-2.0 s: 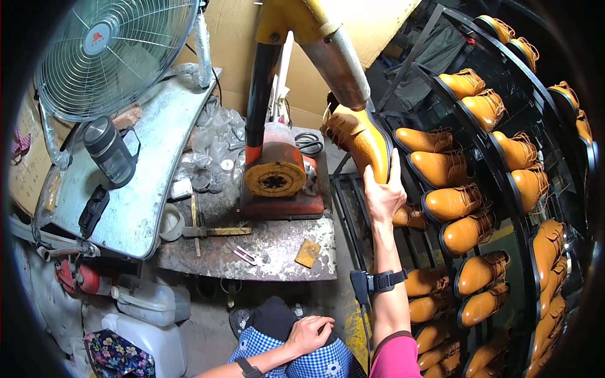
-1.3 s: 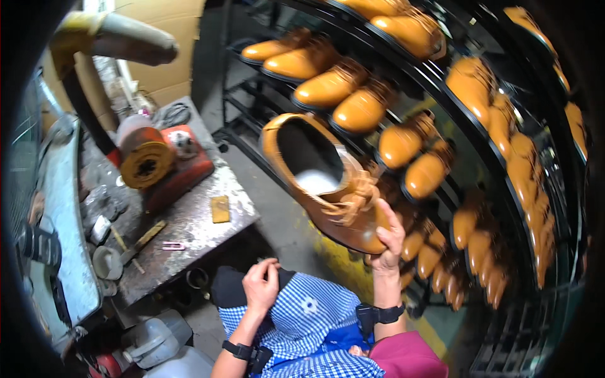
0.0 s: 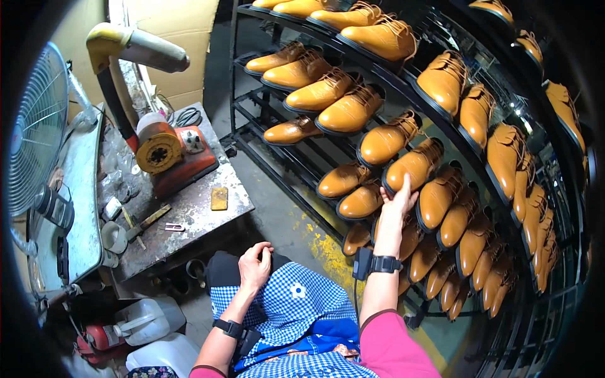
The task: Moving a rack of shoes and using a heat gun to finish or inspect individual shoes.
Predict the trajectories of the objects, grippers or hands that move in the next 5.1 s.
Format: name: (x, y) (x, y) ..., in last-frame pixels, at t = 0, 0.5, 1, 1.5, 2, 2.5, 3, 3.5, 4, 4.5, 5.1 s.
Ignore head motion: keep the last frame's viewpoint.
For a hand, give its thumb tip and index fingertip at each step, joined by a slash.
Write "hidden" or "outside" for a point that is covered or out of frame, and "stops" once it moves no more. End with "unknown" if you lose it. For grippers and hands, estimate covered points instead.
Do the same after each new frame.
tan leather lace-up shoe: (413, 166) (362, 189) (234, 131) (203, 91) (205, 91) (201, 99) (213, 101) (224, 138) (240, 133) (212, 97) (241, 141)
right hand: (408, 174)/(415, 189) (368, 251)/(371, 235) (271, 154)/(257, 153) (226, 101)/(208, 102) (226, 101)/(212, 99) (213, 121)/(232, 91) (224, 126)/(247, 99) (248, 168)/(266, 135) (262, 166)/(281, 135) (225, 122)/(245, 92) (266, 182)/(290, 148)

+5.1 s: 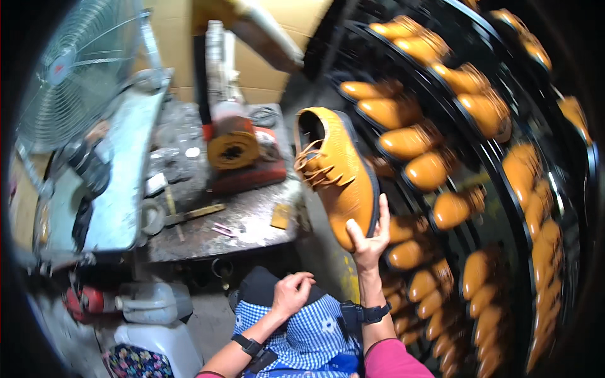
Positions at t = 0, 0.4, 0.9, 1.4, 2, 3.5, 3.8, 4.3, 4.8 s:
tan leather lace-up shoe: (338, 175) (461, 270) (470, 234) stops
tan leather lace-up shoe: (458, 207) (458, 207) (458, 207) (455, 205) (452, 236) (308, 93) (309, 87) (313, 107) (302, 97)
right hand: (350, 223)/(381, 196) (441, 308)/(466, 304) (446, 252)/(457, 249) (444, 205)/(444, 225) (435, 284)/(424, 269) (321, 108)/(344, 87) (321, 103)/(344, 83) (342, 118)/(335, 122) (333, 111)/(317, 114)

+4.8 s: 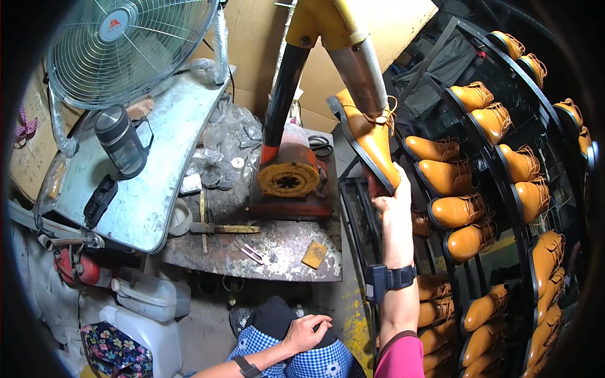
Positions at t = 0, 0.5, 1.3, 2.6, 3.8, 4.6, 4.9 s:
tan leather lace-up shoe: (369, 140) (376, 168) (372, 138) (341, 329) (483, 280) stops
left hand: (326, 323)/(329, 320) (325, 324)/(328, 320) (325, 322)/(328, 319) (297, 302)/(299, 275) (347, 356)/(351, 352) stops
right hand: (398, 165)/(381, 163) (403, 200)/(387, 197) (399, 162)/(381, 160) (384, 361)/(401, 338) (465, 292)/(472, 294) (480, 231)/(491, 234) (483, 245)/(489, 246)

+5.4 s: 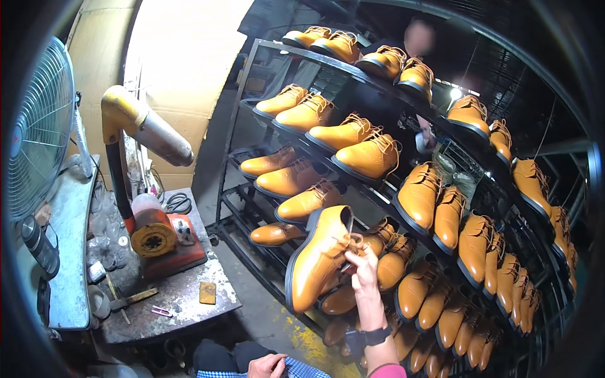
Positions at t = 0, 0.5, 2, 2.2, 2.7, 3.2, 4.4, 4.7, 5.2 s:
tan leather lace-up shoe: (320, 257) (295, 304) (242, 284) (235, 269) (232, 242) (209, 212) (323, 246) (338, 228) (331, 221)
left hand: (284, 362)/(285, 357) (253, 340)/(250, 329) (263, 335)/(253, 321) (273, 347)/(273, 342) (267, 349)/(267, 343) stops
right hand: (348, 253)/(354, 245) (317, 305)/(324, 292) (270, 315)/(291, 287) (264, 298)/(285, 270) (269, 261)/(264, 252) (245, 229)/(238, 231) (334, 281)/(345, 270) (341, 243)/(355, 249) (308, 242)/(322, 237)

